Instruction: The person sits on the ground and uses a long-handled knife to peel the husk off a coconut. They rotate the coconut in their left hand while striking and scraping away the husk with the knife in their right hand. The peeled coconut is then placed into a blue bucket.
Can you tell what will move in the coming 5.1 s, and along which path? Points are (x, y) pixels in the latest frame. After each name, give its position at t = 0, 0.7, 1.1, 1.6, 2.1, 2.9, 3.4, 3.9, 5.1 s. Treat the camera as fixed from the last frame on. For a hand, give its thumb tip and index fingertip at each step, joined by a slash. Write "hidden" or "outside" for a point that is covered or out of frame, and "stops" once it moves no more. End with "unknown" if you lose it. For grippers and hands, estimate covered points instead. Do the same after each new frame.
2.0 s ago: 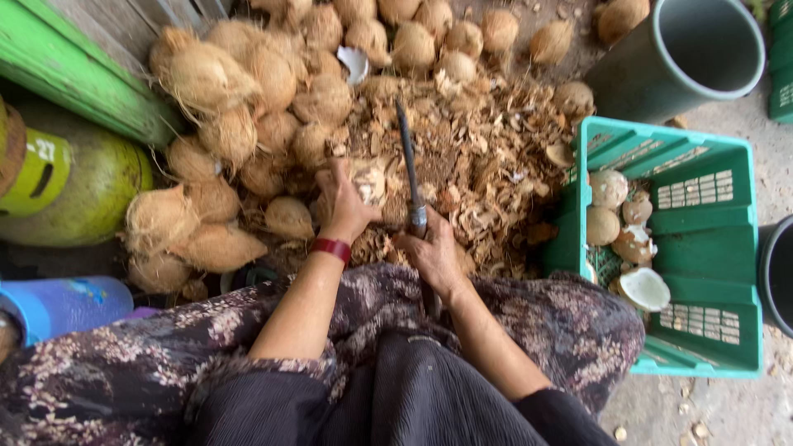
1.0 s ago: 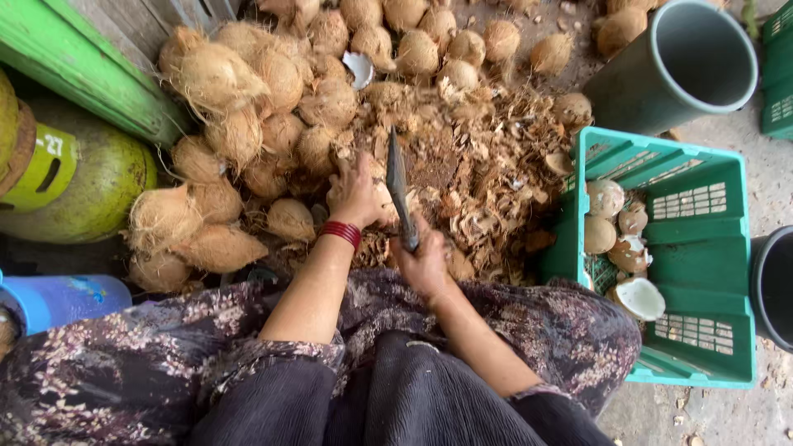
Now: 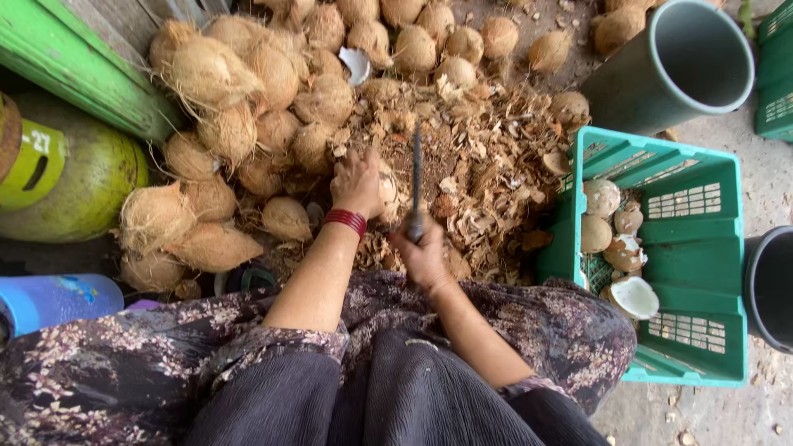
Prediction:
partly peeled coconut: (375, 190) (373, 187) (367, 177) (362, 182) (354, 184) (360, 184) (352, 174) (356, 192) (360, 188)
long-handled knife: (415, 219) (404, 228) (424, 206) (399, 218) (403, 231) (398, 233) (398, 213) (397, 226) (395, 231)
left hand: (382, 217)/(372, 153) (378, 215)/(373, 148) (375, 215)/(368, 155) (373, 217)/(363, 157) (375, 215)/(356, 159) (374, 205)/(356, 152) (366, 203)/(345, 143) (376, 214)/(349, 157) (380, 212)/(350, 160)
right hand: (395, 231)/(406, 231) (391, 249)/(398, 241) (400, 229)/(413, 229) (390, 244)/(393, 240) (389, 260)/(394, 250) (394, 256)/(390, 242) (393, 247)/(390, 222) (391, 249)/(391, 236) (375, 256)/(383, 245)

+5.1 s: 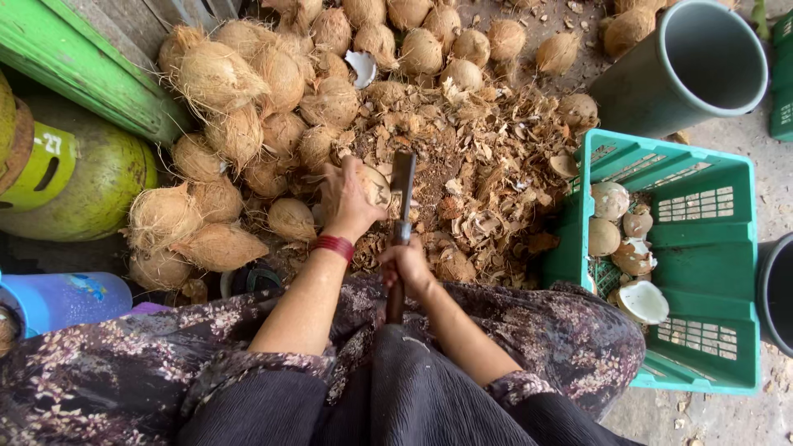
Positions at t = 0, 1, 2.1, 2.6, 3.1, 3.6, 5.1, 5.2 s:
long-handled knife: (401, 233) (408, 234) (412, 235) (418, 221) (412, 234) (403, 228) (412, 235) (413, 236)
left hand: (386, 213)/(357, 161) (388, 207)/(341, 163) (382, 222)/(361, 169) (377, 221)/(370, 168) (377, 221)/(364, 168) (384, 225)/(369, 172) (382, 222)/(363, 160) (380, 224)/(362, 167)
right hand: (380, 258)/(389, 247) (397, 264)/(399, 259) (396, 261)/(403, 252) (401, 251)/(409, 246) (400, 259)/(402, 249) (396, 259)/(402, 252) (398, 255)/(397, 255) (402, 262)/(400, 240)

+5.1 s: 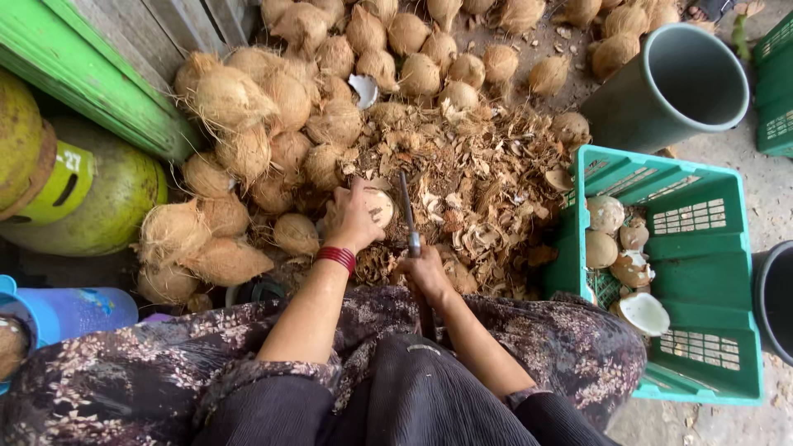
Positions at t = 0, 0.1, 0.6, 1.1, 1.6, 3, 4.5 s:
left hand: (385, 233)/(367, 174) (383, 235)/(365, 181) (384, 238)/(371, 185) (385, 233)/(374, 184) (381, 236)/(365, 179) (360, 227)/(375, 188) (394, 213)/(367, 179)

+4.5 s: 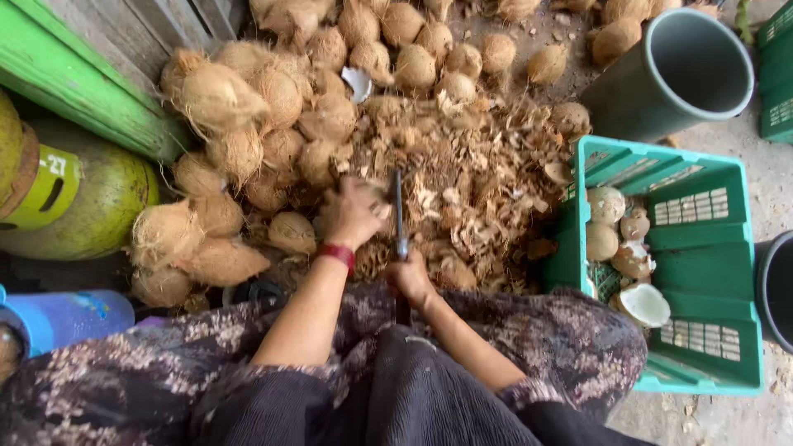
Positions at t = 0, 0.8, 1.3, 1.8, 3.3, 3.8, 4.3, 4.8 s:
partly peeled coconut: (368, 204) (369, 204) (369, 213) (366, 204) (355, 198) (352, 198) (354, 203) (348, 203)
long-handled knife: (401, 248) (405, 243) (408, 248) (404, 240) (396, 238) (395, 243) (388, 238) (400, 237)
left hand: (387, 211)/(358, 176) (380, 240)/(361, 183) (371, 242)/(369, 186) (366, 226)/(360, 180) (368, 228)/(342, 180) (365, 225)/(343, 182) (361, 232)/(341, 189) (362, 228)/(336, 185)

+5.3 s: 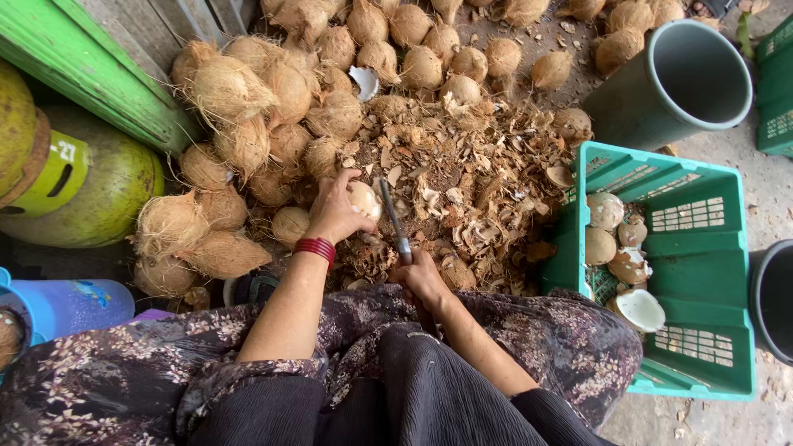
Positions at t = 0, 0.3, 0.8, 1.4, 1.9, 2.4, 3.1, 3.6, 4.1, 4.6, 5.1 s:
long-handled knife: (403, 248) (391, 251) (388, 245) (389, 249) (388, 249) (382, 249) (390, 246) (408, 239) (408, 241) (403, 256) (403, 245)
left hand: (374, 232)/(359, 176) (378, 229)/(360, 184) (374, 227)/(347, 182) (367, 230)/(342, 180) (362, 234)/(342, 182) (362, 235)/(342, 182) (385, 232)/(355, 186) (380, 235)/(363, 187) (375, 235)/(363, 187) (377, 232)/(347, 188) (379, 235)/(350, 185)
right hand: (395, 276)/(397, 271) (388, 263)/(389, 248) (380, 264)/(388, 261) (374, 273)/(383, 259) (375, 273)/(378, 269) (375, 275)/(383, 266) (385, 273)/(390, 266) (392, 265)/(401, 264) (387, 267)/(400, 262) (392, 284)/(395, 280) (388, 273)/(391, 265)

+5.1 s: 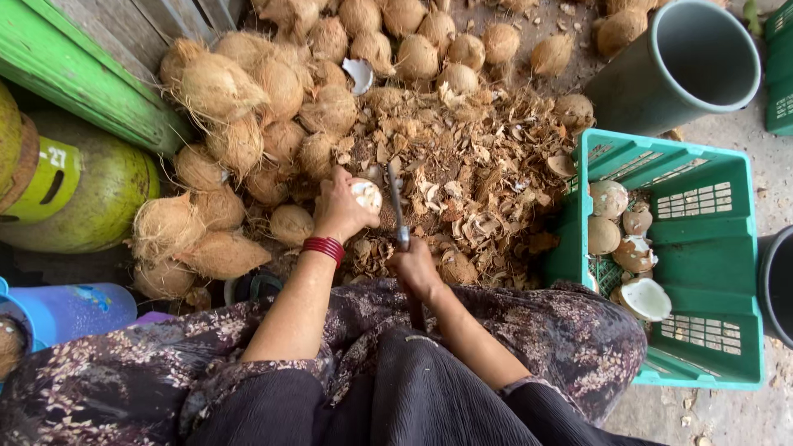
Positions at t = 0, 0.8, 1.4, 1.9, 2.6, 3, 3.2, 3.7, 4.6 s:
long-handled knife: (403, 237) (401, 238) (397, 244) (402, 243) (422, 228) (396, 241) (394, 230) (440, 220) (399, 232)
left hand: (379, 226)/(348, 177) (378, 229)/(351, 177) (383, 233)/(354, 173) (380, 226)/(365, 176) (378, 226)/(353, 187) (374, 218)/(346, 186) (373, 216)/(355, 188) (359, 245)/(365, 194) (378, 226)/(354, 169)
right hand: (389, 265)/(392, 257) (389, 264)/(394, 257) (381, 268)/(385, 265) (387, 268)/(394, 256) (407, 260)/(416, 259) (382, 266)/(388, 262) (379, 261)/(384, 257) (434, 247)/(436, 248) (386, 255)/(394, 252)

